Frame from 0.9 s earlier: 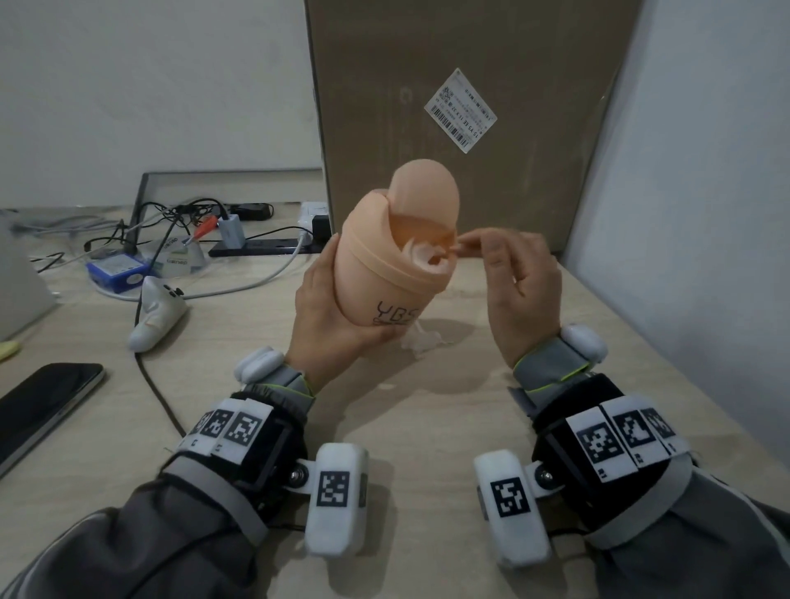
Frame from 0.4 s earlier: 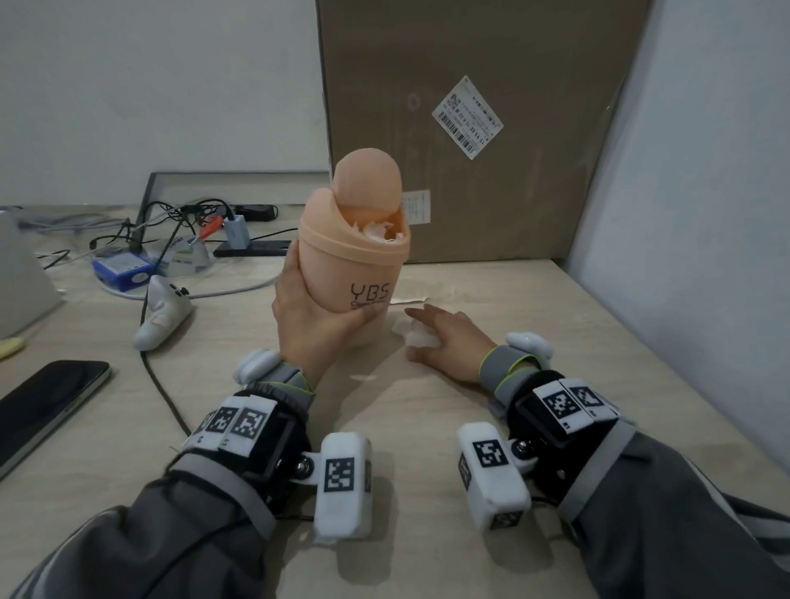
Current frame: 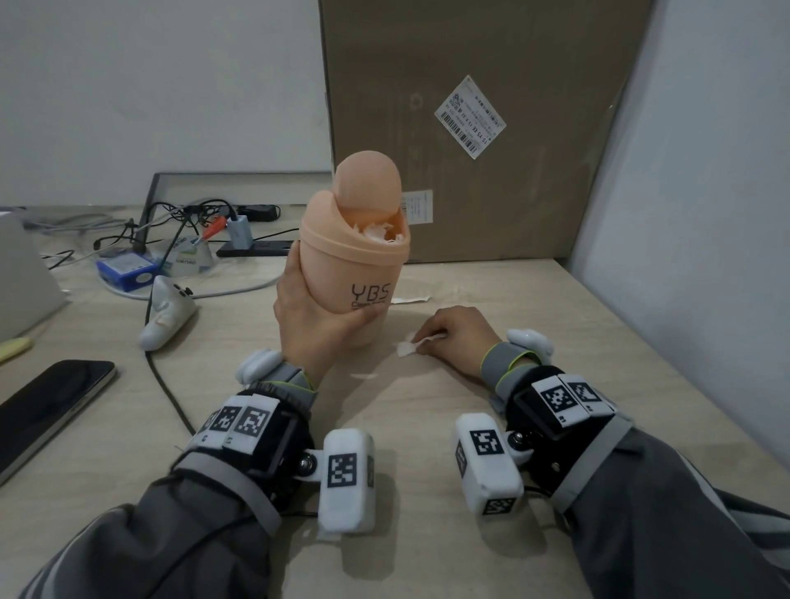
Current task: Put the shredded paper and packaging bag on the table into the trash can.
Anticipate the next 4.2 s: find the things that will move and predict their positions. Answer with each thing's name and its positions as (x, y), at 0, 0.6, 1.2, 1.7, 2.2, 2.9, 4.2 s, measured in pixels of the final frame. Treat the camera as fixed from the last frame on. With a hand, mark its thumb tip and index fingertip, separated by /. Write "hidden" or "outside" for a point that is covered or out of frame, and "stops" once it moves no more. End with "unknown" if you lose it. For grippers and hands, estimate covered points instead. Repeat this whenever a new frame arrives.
small peach swing-lid trash can: (354, 254) (371, 259) (408, 273) (415, 275) (401, 270) (400, 269) (287, 252)
crumpled white paper scrap: (413, 346) (462, 272) (452, 276) hidden hidden hidden hidden
thin white paper strip: (411, 300) (411, 300) hidden hidden hidden hidden (385, 300)
left hand: (382, 301)/(302, 241) (390, 313)/(316, 237) (411, 339)/(362, 241) (411, 342)/(367, 240) (410, 334)/(348, 242) (412, 333)/(350, 241) (321, 289)/(226, 253)
right hand: (418, 346)/(414, 338) (464, 276)/(461, 271) (441, 274)/(440, 265) (436, 262)/(433, 305) (503, 234)/(445, 277) (503, 239)/(440, 260) (382, 305)/(385, 301)

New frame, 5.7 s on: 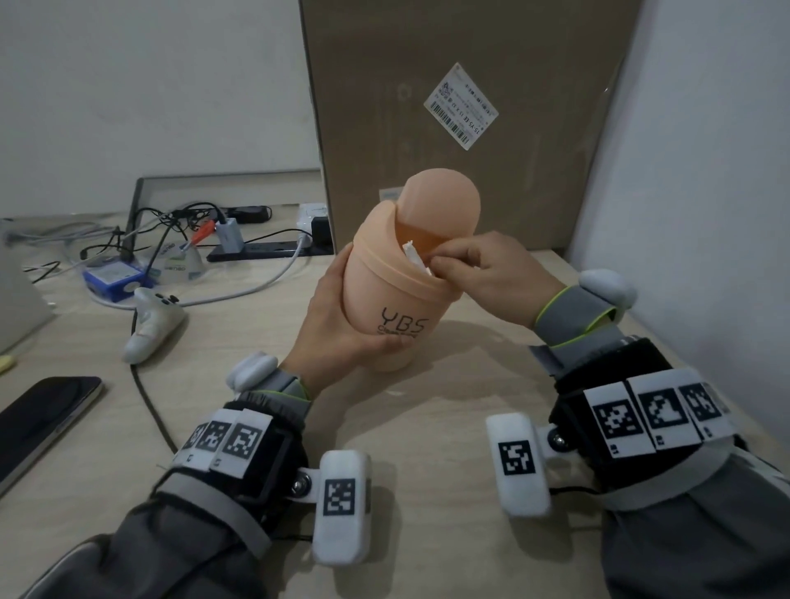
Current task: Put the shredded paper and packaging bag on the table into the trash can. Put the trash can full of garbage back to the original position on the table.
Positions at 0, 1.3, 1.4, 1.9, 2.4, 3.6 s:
small peach swing-lid trash can: (401, 278) (404, 274) (401, 272) (410, 276) (402, 275) (520, 217)
left hand: (411, 343)/(354, 242) (412, 341)/(356, 244) (411, 339)/(353, 246) (416, 344)/(361, 244) (413, 342)/(357, 247) (544, 246)/(478, 215)
right hand: (432, 258)/(416, 270) (447, 229)/(408, 271) (461, 222)/(426, 258) (436, 233)/(409, 283) (465, 218)/(450, 195) (550, 175)/(551, 174)

